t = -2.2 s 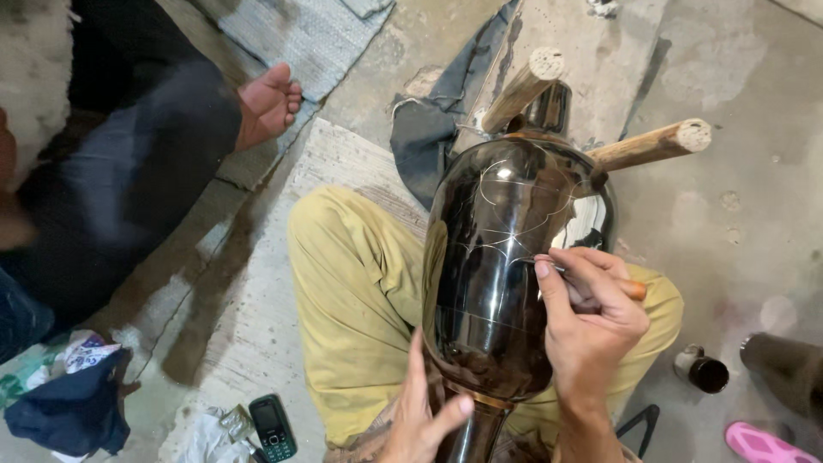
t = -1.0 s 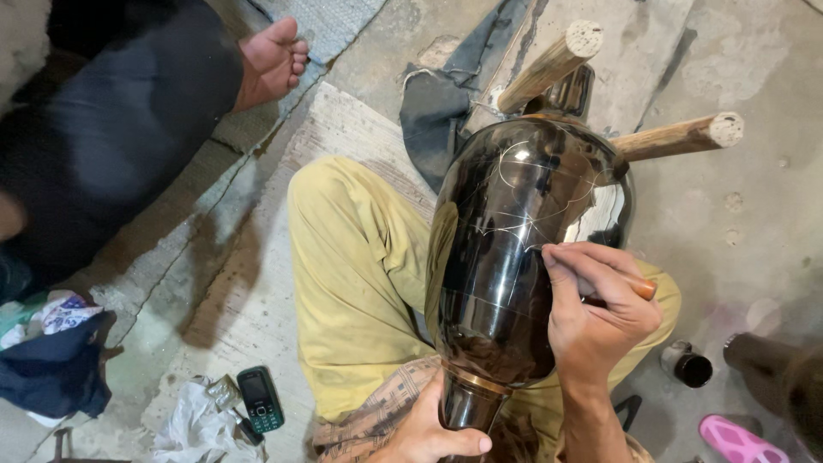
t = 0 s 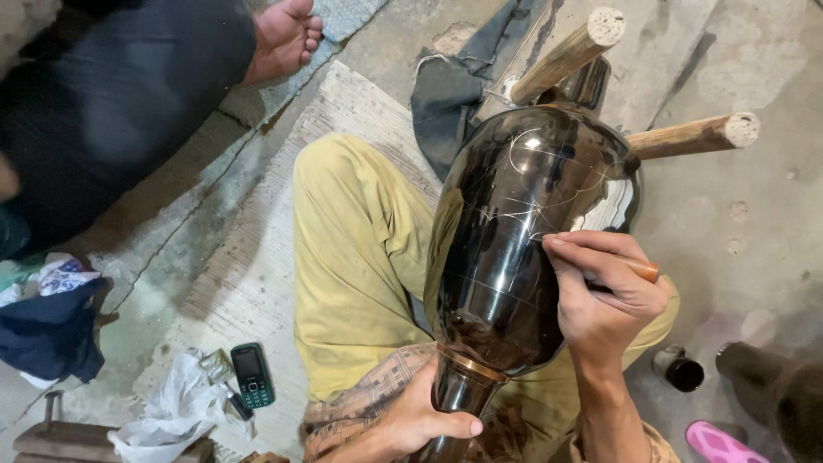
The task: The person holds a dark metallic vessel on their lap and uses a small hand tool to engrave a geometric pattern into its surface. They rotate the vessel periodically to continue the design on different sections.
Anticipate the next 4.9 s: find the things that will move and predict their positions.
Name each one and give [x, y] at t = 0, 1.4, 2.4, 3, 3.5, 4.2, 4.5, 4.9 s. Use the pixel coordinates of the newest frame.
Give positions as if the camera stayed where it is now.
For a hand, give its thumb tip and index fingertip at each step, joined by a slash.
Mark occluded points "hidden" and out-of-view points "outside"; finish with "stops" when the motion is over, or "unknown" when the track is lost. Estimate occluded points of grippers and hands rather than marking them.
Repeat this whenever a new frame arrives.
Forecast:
dark glossy metal vase: [527, 239] [518, 235] [516, 237] [515, 232] stops
left hand: [479, 426]/[476, 358] [471, 418]/[469, 359] [469, 420]/[468, 366] [465, 414]/[462, 366] stops
right hand: [549, 243]/[556, 237] [541, 248]/[544, 246] [539, 254]/[544, 253] [537, 254]/[544, 254] [540, 259]/[545, 259] [540, 267]/[547, 270] [540, 266]/[545, 269] [547, 275]/[550, 279]

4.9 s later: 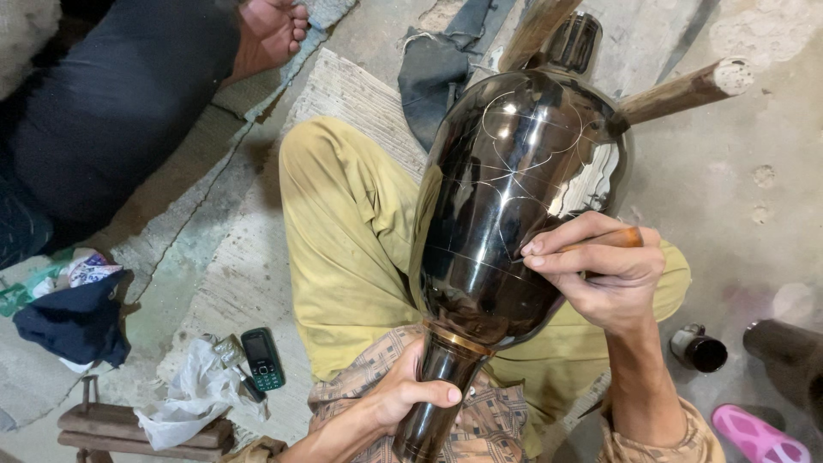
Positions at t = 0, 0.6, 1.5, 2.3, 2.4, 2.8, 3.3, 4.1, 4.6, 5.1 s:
orange-handled engraving tool: [583, 247] [590, 258] [646, 229] [642, 240] [640, 242] [638, 250] [633, 260] [626, 269] [620, 275] [616, 280]
left hand: [455, 393]/[467, 346] [455, 389]/[469, 345] [462, 384]/[491, 344] [459, 383]/[485, 339] [459, 384]/[485, 342] [459, 384]/[487, 341] [461, 383]/[490, 345] [463, 380]/[487, 350] stops
right hand: [538, 255]/[538, 259] [542, 266]/[545, 272] [592, 217]/[617, 204] [591, 220]/[606, 228] [589, 222]/[603, 231] [590, 226]/[603, 235] [587, 232]/[599, 244] [584, 239]/[593, 254] [578, 242]/[585, 259] [574, 248]/[582, 263]

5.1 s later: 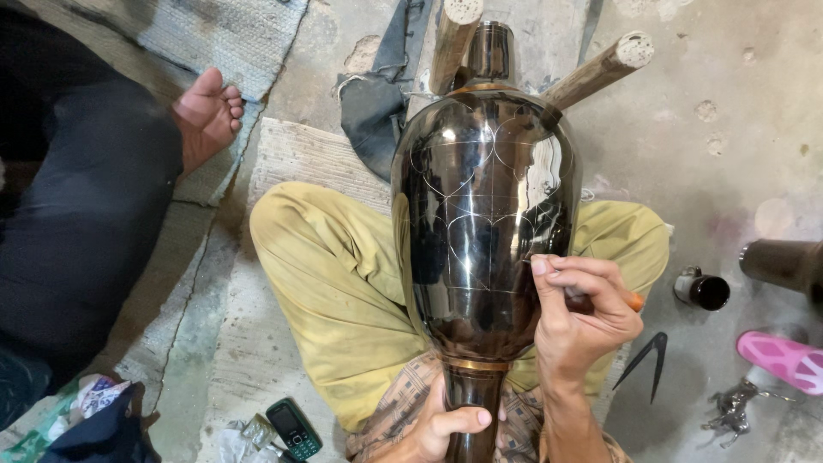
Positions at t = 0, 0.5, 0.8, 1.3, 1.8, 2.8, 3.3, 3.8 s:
orange-handled engraving tool: [586, 280] [586, 283] [581, 289] [570, 301] [559, 314] [621, 253] [559, 220] [559, 223]
left hand: [483, 412]/[496, 373] [484, 415]/[494, 374] [485, 416]/[497, 378] [485, 415]/[496, 381] [485, 418]/[494, 379] [483, 419]/[499, 360] [485, 410]/[496, 357] [484, 409]/[492, 356]
right hand: [540, 260]/[550, 273] [538, 264]/[549, 278] [532, 268]/[543, 282] [521, 278]/[530, 293] [507, 289]/[515, 302] [580, 248]/[588, 246] [515, 217]/[524, 209] [510, 214]/[518, 213]

